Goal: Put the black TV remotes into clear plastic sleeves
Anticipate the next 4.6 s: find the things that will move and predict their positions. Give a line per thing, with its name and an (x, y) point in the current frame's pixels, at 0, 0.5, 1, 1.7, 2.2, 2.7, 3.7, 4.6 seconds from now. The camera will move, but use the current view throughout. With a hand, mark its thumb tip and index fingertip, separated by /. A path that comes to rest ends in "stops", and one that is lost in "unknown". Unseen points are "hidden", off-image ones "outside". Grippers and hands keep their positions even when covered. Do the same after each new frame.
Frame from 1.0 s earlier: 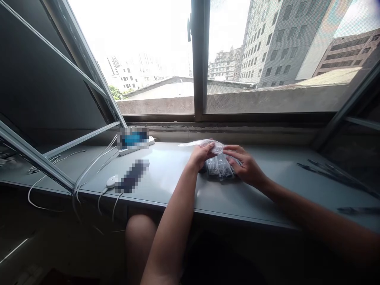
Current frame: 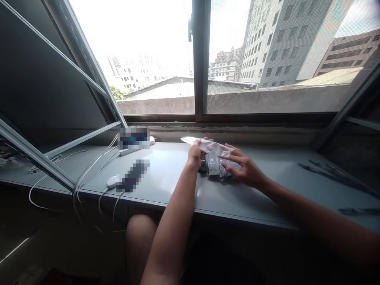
clear plastic sleeve: (209, 147) (208, 149) (207, 148) (206, 149) (205, 147) (205, 145) (200, 143) (201, 143)
left hand: (201, 139)/(208, 138) (193, 138)/(201, 136) (199, 140)/(199, 137) (196, 138)/(196, 139) (203, 138)/(200, 138) (210, 138)/(210, 139) (207, 138)/(203, 137) (208, 138)/(205, 138)
right hand: (223, 165)/(216, 156) (220, 172)/(213, 160) stops

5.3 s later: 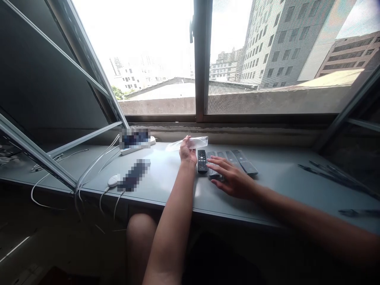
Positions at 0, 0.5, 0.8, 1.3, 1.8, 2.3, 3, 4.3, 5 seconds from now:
clear plastic sleeve: (188, 144) (188, 143) (188, 143) (189, 144) (189, 144) (189, 143) (188, 143) (190, 138) (197, 148)
black TV remote: (202, 161) (203, 161) (202, 171) (204, 178) (206, 185) (208, 180) (213, 172) (221, 144) (224, 141)
left hand: (189, 137)/(187, 137) (190, 136)/(188, 136) (190, 136)/(189, 136) (190, 136)/(190, 136) (191, 136)/(190, 135) (191, 136)/(190, 135) (190, 136)/(189, 135) (188, 132)/(188, 132) (203, 142)/(204, 142)
right hand: (214, 182)/(204, 165) (207, 188)/(197, 176) (209, 190)/(197, 182) (210, 196)/(199, 187) (212, 205)/(205, 203) (210, 192)/(210, 193) (222, 167)/(218, 167) (227, 155)/(223, 149) (241, 148)/(229, 148)

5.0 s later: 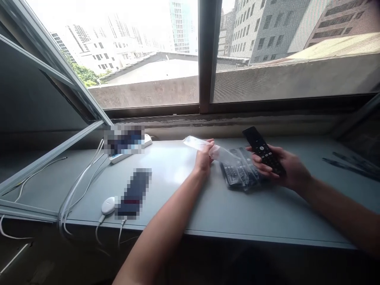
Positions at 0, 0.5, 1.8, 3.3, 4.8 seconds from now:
clear plastic sleeve: (207, 148) (207, 148) (204, 149) hidden (223, 145)
black TV remote: (264, 151) (264, 151) (265, 155) (257, 162) (249, 168)
right hand: (266, 148)/(250, 148) (267, 145)/(254, 148) (262, 150)/(253, 151) (259, 154)/(252, 162) (247, 164)/(236, 150)

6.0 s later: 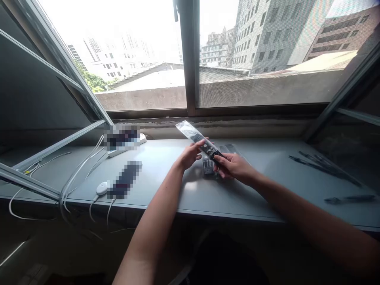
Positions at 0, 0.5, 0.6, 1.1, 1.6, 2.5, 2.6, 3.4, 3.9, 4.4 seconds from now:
clear plastic sleeve: (194, 136) (197, 140) (198, 140) (197, 147) (204, 146) (206, 149) (206, 150) (207, 150) (210, 150) (206, 151)
black TV remote: (211, 152) (204, 150) (204, 150) (204, 156) (207, 151) (202, 145) (203, 147) (204, 147) (207, 147) (204, 147)
left hand: (206, 142)/(208, 141) (206, 140)/(207, 141) (208, 143)/(210, 143) (199, 135)/(201, 136) (210, 142)/(213, 141) (199, 137)/(204, 131) (202, 138)/(207, 133) (202, 137)/(208, 134) (206, 141)/(211, 139) (203, 140)/(206, 134)
right hand: (213, 155)/(216, 168) (209, 163)/(208, 164) (209, 163)/(207, 162) (205, 173)/(207, 173) (208, 164)/(213, 172) (210, 158)/(211, 173) (210, 160)/(211, 172) (213, 162)/(211, 171) (214, 160)/(210, 165) (218, 149)/(208, 160)

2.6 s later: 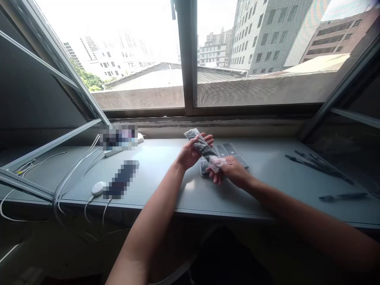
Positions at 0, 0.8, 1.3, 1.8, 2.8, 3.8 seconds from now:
clear plastic sleeve: (204, 150) (205, 149) (208, 150) (204, 150) (208, 154) (192, 167)
black TV remote: (201, 146) (202, 146) (205, 146) (202, 146) (207, 154) (192, 161)
left hand: (200, 137)/(205, 133) (200, 137)/(205, 134) (203, 140)/(209, 139) (201, 139)/(204, 133) (208, 144)/(219, 145) (194, 149)/(196, 147)
right hand: (208, 160)/(209, 172) (210, 161)/(209, 171) (211, 159)/(207, 164) (216, 148)/(206, 159) (210, 165)/(207, 168) (222, 152)/(222, 145)

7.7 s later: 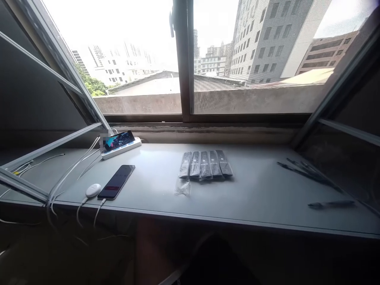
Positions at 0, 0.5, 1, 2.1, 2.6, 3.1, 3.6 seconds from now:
black TV remote in clear sleeve: (224, 163) (224, 163) (224, 163) (223, 153) (193, 153) (196, 160) (194, 160)

